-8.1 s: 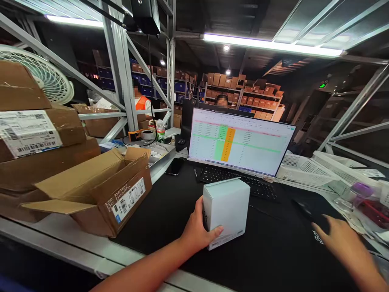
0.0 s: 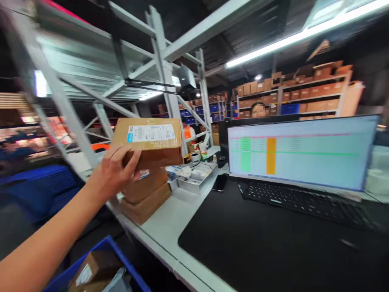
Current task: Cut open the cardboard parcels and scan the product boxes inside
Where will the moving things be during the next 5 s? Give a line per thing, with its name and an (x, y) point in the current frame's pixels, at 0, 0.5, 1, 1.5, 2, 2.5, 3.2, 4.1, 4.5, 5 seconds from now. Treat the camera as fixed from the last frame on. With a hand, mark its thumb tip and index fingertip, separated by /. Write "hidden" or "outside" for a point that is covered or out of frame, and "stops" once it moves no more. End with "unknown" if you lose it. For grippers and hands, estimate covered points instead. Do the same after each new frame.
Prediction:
small taped cardboard parcel: (148, 144) (253, 222) (281, 253) (283, 257) (265, 260) (262, 245) (263, 238) (261, 243) (258, 241) (252, 242)
black utility knife: (353, 246) (353, 246) (353, 246) (353, 246) (353, 246) (353, 246) (353, 246) (353, 246) (315, 213) (249, 213)
left hand: (138, 162)/(144, 145) (219, 222)/(233, 230) (246, 240)/(267, 259) (248, 235)/(271, 262) (239, 259)/(261, 215) (234, 238)/(259, 212) (250, 262)/(251, 225) (260, 263)/(250, 232) (265, 269)/(249, 235) (265, 269)/(248, 237)

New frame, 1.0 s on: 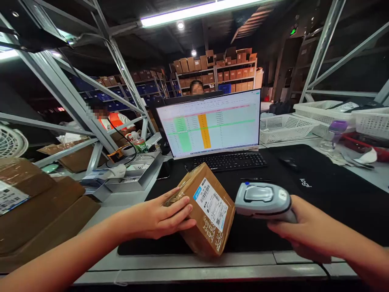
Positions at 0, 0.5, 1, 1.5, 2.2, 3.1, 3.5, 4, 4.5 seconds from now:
grey barcode scanner: (274, 207) (289, 194) hidden hidden hidden hidden hidden hidden hidden
small taped cardboard parcel: (204, 211) (205, 212) (193, 223) (193, 212) (192, 206) (190, 211) (186, 212) (181, 216) (182, 214)
black utility knife: (255, 179) (255, 179) (255, 179) (255, 179) (255, 179) (255, 179) (226, 168) (177, 192) (194, 181)
left hand: (175, 218)/(193, 222) (177, 212)/(197, 222) (173, 238)/(187, 189) (172, 219)/(187, 187) (179, 235)/(183, 201) (188, 229)/(181, 208) (191, 232)/(179, 211) (191, 232)/(178, 214) (190, 232)/(182, 213)
right hand: (267, 222)/(263, 209) (282, 206)/(280, 197) unknown

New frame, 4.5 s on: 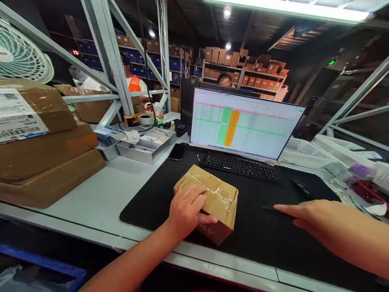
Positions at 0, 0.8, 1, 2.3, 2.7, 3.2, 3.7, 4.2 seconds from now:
small taped cardboard parcel: (208, 203) (212, 200) (211, 203) (211, 204) (206, 204) (214, 209) (217, 205) (232, 206)
black utility knife: (223, 174) (252, 166) (264, 196) (268, 197) (268, 197) (268, 197) (268, 197) (267, 202)
left hand: (218, 225)/(206, 201) (215, 203)/(207, 201) (208, 204)/(214, 192) (221, 198)/(217, 189) (216, 204)/(209, 199) (206, 219)/(200, 220) (214, 183)/(202, 195) (232, 194)/(220, 198)

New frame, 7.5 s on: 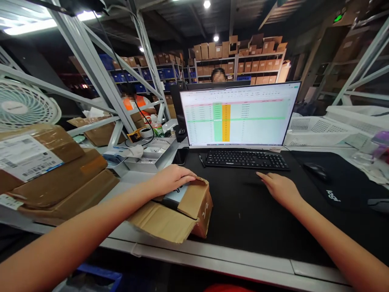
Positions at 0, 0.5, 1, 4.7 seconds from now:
grey barcode scanner: (380, 205) (380, 205) (380, 205) (322, 193)
small taped cardboard parcel: (179, 208) (192, 209) (199, 227) (112, 190)
black utility knife: (257, 183) (277, 186) stops
white product box: (176, 195) (176, 195) (176, 195) (211, 163)
left hand: (195, 178)/(197, 180) (204, 178)/(198, 181) (215, 174)/(205, 181) (210, 173)/(200, 170)
right hand: (265, 179)/(258, 173) (207, 213)/(197, 214) (212, 237)/(207, 218) (303, 205)/(302, 202)

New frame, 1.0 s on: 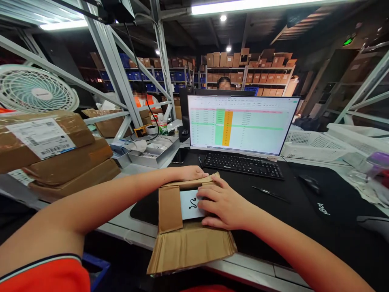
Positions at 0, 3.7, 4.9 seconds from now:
grey barcode scanner: (376, 227) (310, 204) (374, 228)
small taped cardboard parcel: (190, 219) (116, 175) (116, 175)
white product box: (191, 204) (208, 163) (232, 189)
left hand: (211, 174)/(201, 179) (206, 172)/(197, 169) (220, 195)/(214, 182)
right hand: (200, 228)/(198, 211) (288, 211)/(289, 209) (356, 223)/outside

